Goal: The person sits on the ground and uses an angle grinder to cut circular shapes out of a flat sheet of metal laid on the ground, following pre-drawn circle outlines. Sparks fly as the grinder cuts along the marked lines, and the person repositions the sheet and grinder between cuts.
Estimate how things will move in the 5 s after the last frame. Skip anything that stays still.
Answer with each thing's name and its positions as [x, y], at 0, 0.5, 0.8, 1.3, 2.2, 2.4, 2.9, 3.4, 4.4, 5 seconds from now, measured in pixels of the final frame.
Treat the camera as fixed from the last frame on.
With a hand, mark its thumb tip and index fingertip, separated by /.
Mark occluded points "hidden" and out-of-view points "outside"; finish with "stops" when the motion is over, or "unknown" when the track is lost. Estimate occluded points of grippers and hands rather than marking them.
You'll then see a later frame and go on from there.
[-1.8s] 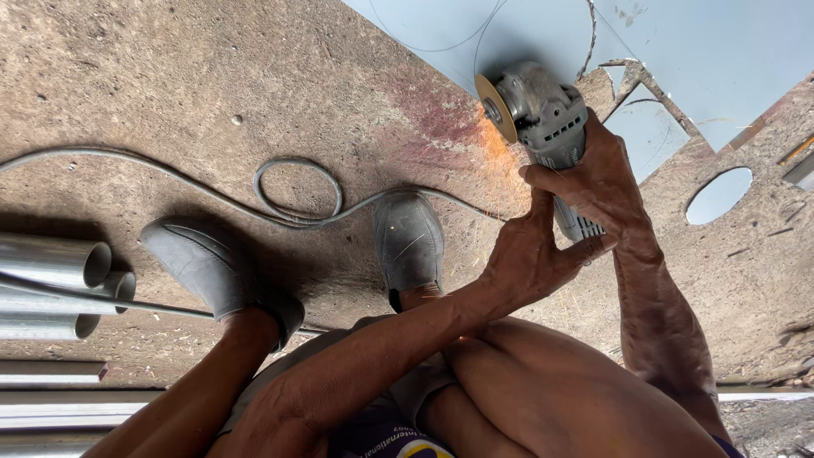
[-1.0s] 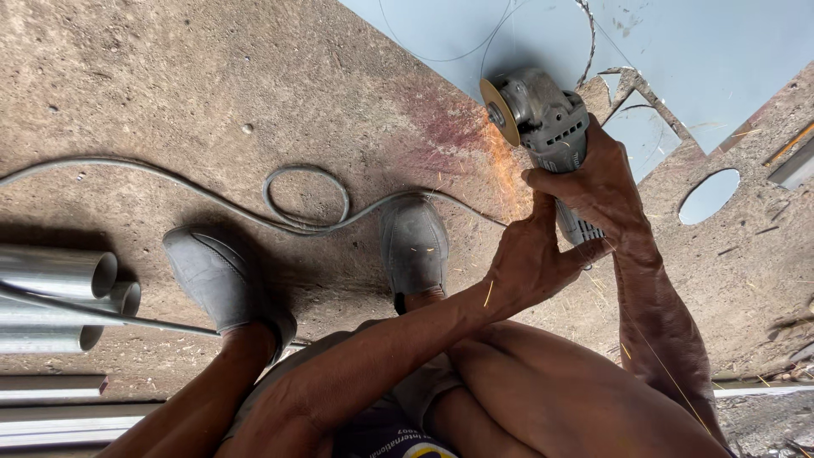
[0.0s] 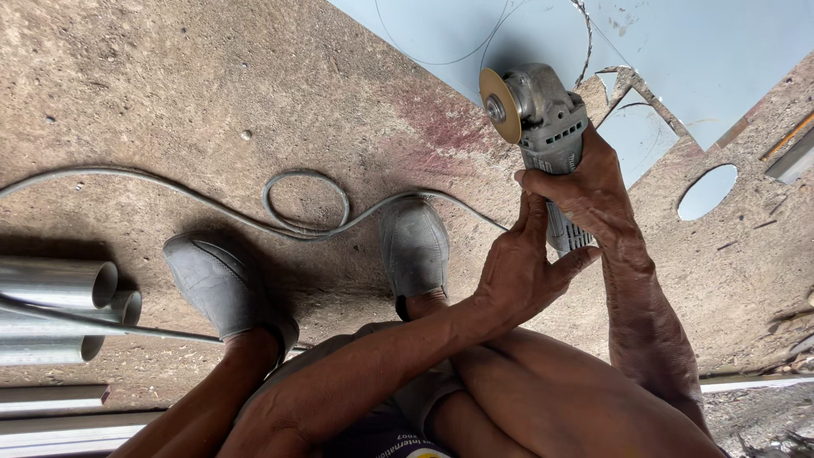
gray angle grinder: [551, 137] [550, 141] [557, 151] [527, 177] [507, 184] [506, 183] [509, 183] [509, 181] [529, 169] [540, 173]
left hand: [593, 258]/[530, 180] [593, 260]/[530, 183] [582, 275]/[518, 192] [537, 291]/[487, 212] [497, 283]/[467, 208] [498, 282]/[465, 208] [498, 277]/[476, 216] [502, 281]/[488, 243] [532, 275]/[494, 198] [544, 279]/[513, 201]
right hand: [524, 182]/[543, 136] [524, 185]/[544, 138] [522, 189]/[546, 147] [493, 204]/[514, 181] [471, 206]/[491, 187] [469, 206]/[493, 186] [474, 206]/[493, 182] [472, 203]/[493, 185] [496, 199]/[524, 158] [508, 201]/[538, 156]

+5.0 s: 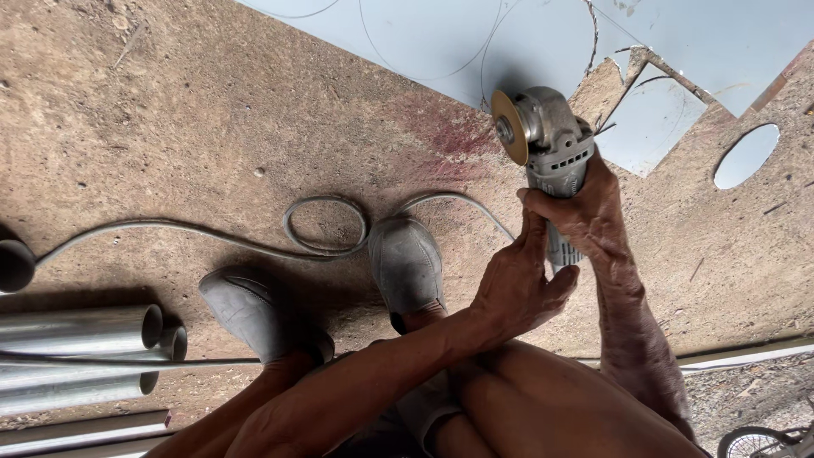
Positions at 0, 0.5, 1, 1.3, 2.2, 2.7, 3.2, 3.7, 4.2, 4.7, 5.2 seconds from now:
gray angle grinder: [556, 162] [571, 149] [574, 143] [571, 147] [570, 143] [564, 146] [559, 147] [556, 143] [555, 144] [555, 144] [551, 151]
left hand: [572, 272]/[530, 195] [609, 267]/[552, 177] [616, 264]/[556, 173] [616, 266]/[554, 177] [615, 264]/[554, 177] [607, 267]/[549, 181] [595, 267]/[536, 185] [594, 263]/[539, 187] [593, 264]/[538, 187] [591, 267]/[540, 199] [589, 269]/[534, 193]
right hand: [525, 195]/[552, 144] [547, 185]/[580, 121] [551, 181]/[586, 118] [549, 185]/[582, 120] [548, 182]/[580, 121] [542, 187]/[571, 128] [532, 186]/[558, 130] [530, 181]/[550, 133] [524, 182]/[547, 135] [523, 181]/[547, 131] [522, 187]/[548, 139]

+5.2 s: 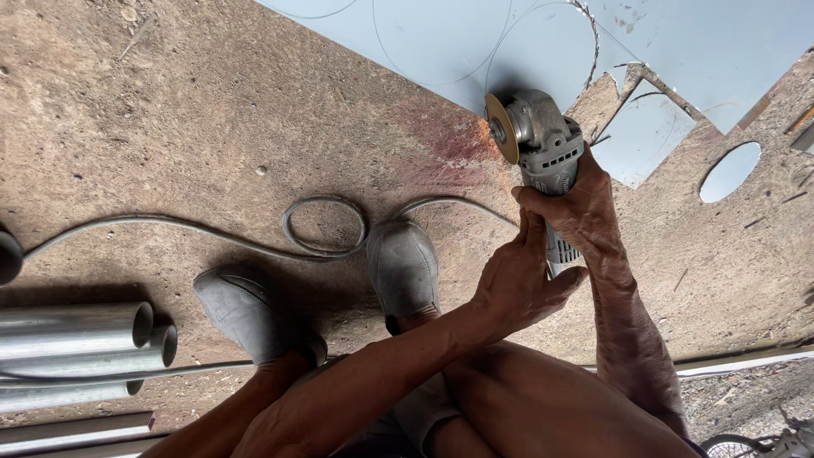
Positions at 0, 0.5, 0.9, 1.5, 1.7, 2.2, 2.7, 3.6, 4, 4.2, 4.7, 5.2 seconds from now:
gray angle grinder: [548, 160] [549, 148] [559, 158] [531, 154] [540, 163] [551, 191] [539, 170] [540, 163] [540, 162] [538, 163] [540, 174] [534, 167]
left hand: [581, 277]/[530, 201] [574, 275]/[528, 195] [574, 289]/[522, 195] [573, 278]/[498, 210] [585, 283]/[508, 204] [583, 321]/[522, 239] [569, 292]/[515, 202] [571, 291]/[567, 231] [568, 293]/[556, 223] [575, 291]/[522, 197] [561, 307]/[511, 209] [558, 301]/[499, 205]
right hand: [519, 195]/[545, 149] [517, 185]/[540, 141] [523, 192]/[530, 173] [505, 189]/[522, 158] [507, 194]/[530, 154] [515, 217]/[537, 190] [503, 201]/[536, 150] [505, 198]/[537, 145] [502, 195]/[534, 148] [502, 194]/[536, 145] [506, 206]/[530, 173] [499, 196]/[525, 164]

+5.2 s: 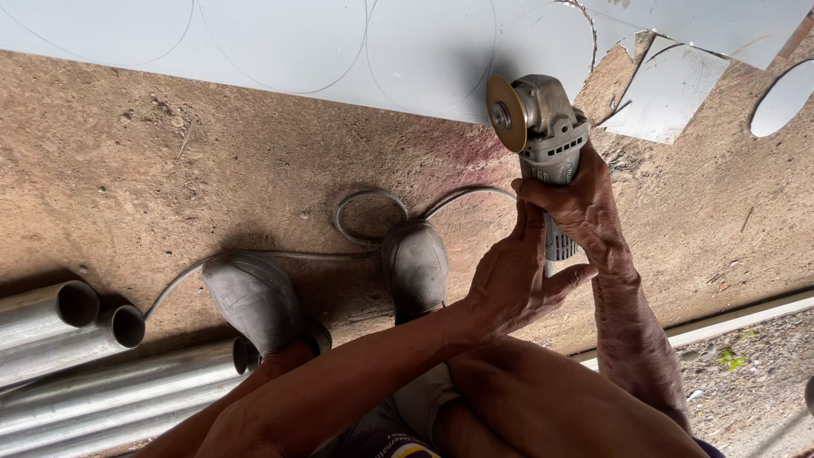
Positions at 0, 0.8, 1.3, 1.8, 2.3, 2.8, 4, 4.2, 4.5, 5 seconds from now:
left hand: [596, 278]/[523, 193] [592, 277]/[523, 188] [590, 278]/[533, 198] [603, 290]/[535, 191] [602, 279]/[533, 183] [599, 280]/[536, 190] [569, 282]/[519, 196] stops

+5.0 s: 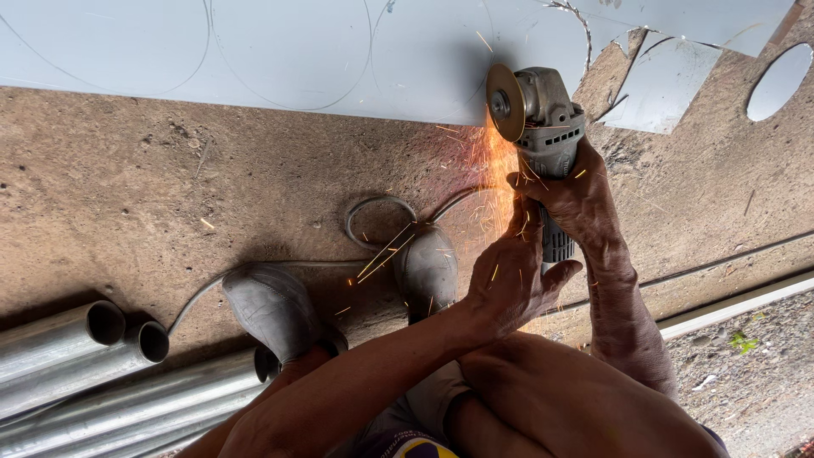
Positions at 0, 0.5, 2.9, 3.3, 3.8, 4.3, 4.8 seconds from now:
gray angle grinder: [549, 144] [549, 143] hidden hidden hidden [812, 191] [745, 212]
gray power cord: [379, 256] [379, 256] [379, 256] [379, 256] [402, 274] [350, 245] [377, 267]
left hand: [576, 271]/[522, 190] [578, 271]/[523, 191] [225, 307]/[194, 287] [242, 275]/[206, 247] [208, 304]/[197, 297] [644, 390]/[607, 387] [415, 313]/[415, 166]
right hand: [513, 179]/[534, 138] [519, 181]/[537, 147] [475, 242]/[472, 221] [525, 237]/[519, 215] [519, 241]/[514, 216] [766, 227]/[777, 189] [687, 245]/[700, 201]

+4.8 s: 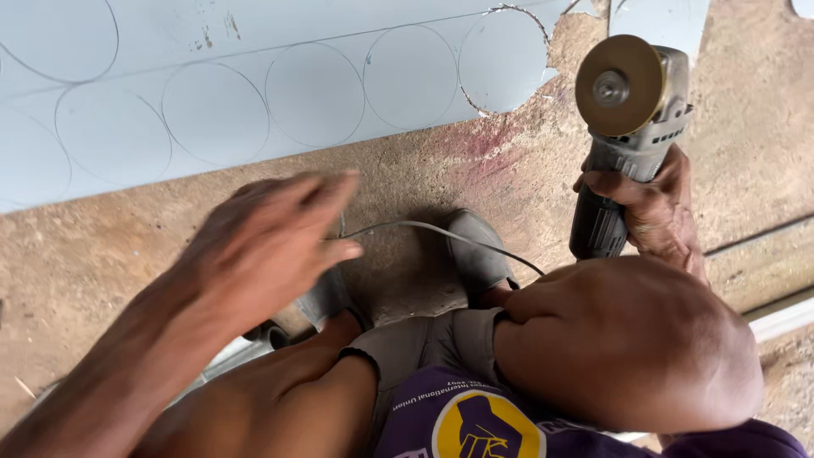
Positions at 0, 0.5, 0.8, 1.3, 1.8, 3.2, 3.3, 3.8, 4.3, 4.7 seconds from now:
gray angle grinder: [631, 144] [570, 167] [536, 150] [531, 141] [531, 135] stops
gray power cord: [346, 235] [324, 237] [336, 233] stops
left hand: [360, 250]/[350, 179] [434, 295]/[438, 280] [473, 248]/[490, 203] [551, 246]/[522, 176] [555, 234]/[527, 169] [565, 239]/[524, 171] [566, 238]/[526, 171] [571, 235]/[527, 165] stops
right hand: [592, 182]/[602, 146] [536, 196]/[549, 167] [512, 181]/[527, 154] [510, 175]/[525, 145] [510, 175]/[526, 139] [505, 166]/[524, 129] [507, 167]/[523, 127] [521, 175]/[535, 137] stops

